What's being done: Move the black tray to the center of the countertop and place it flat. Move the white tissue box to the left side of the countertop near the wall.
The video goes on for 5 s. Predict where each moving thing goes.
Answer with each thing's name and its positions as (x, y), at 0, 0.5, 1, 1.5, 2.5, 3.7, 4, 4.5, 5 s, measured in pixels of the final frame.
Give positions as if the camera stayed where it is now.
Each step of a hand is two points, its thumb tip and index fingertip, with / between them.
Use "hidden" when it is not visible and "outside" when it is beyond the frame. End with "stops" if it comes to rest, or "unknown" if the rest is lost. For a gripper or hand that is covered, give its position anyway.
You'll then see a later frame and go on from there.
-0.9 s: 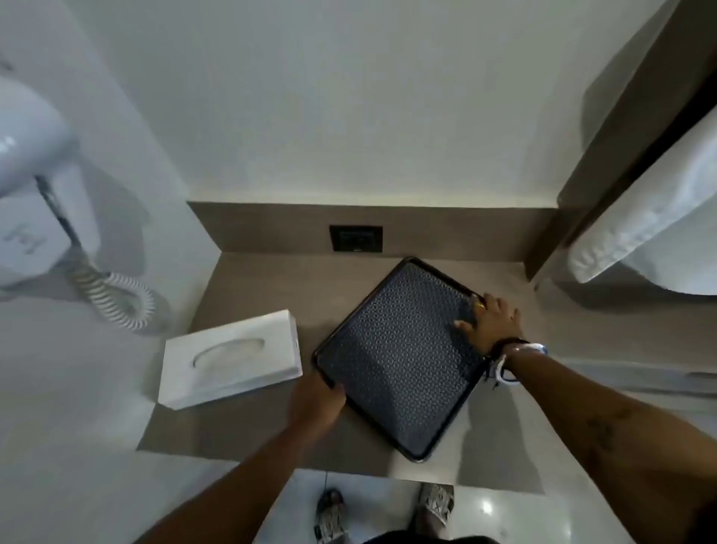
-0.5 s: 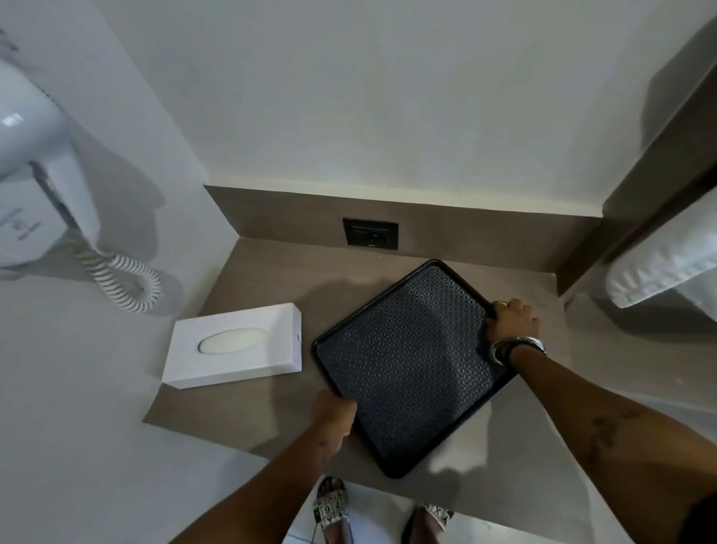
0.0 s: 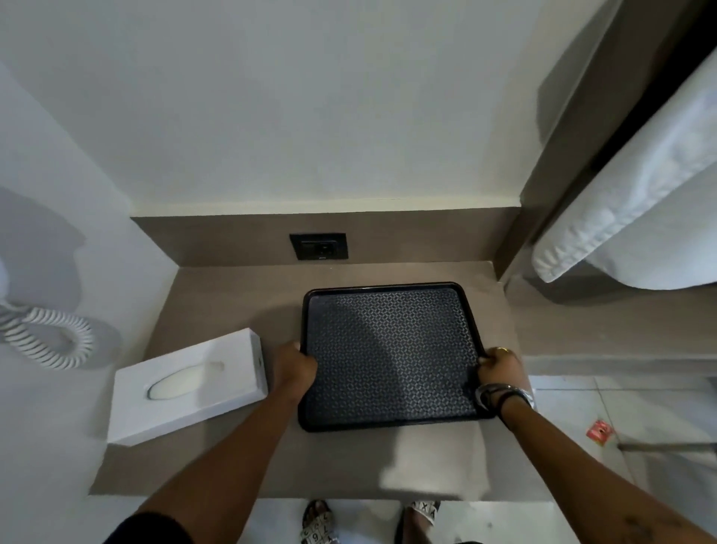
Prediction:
black rectangular tray: (391, 352) (387, 357) (389, 352) (389, 320) stops
white tissue box: (187, 384) (187, 384) (187, 384) (187, 384) (186, 377) (187, 342) (188, 336) (183, 336) (175, 313)
left hand: (304, 362)/(308, 367) (330, 365)/(318, 348) (367, 457)/(350, 407) (369, 409)/(352, 368) (255, 401)/(238, 327) (215, 352)/(158, 312) (218, 340)/(156, 318) (212, 403)/(189, 355) (207, 360)/(184, 326)
right hand: (485, 366)/(479, 360) (468, 378)/(487, 371) (395, 453)/(421, 410) (397, 408)/(418, 372) (304, 453)/(315, 405) (263, 455)/(281, 401) (266, 450)/(281, 397) stops

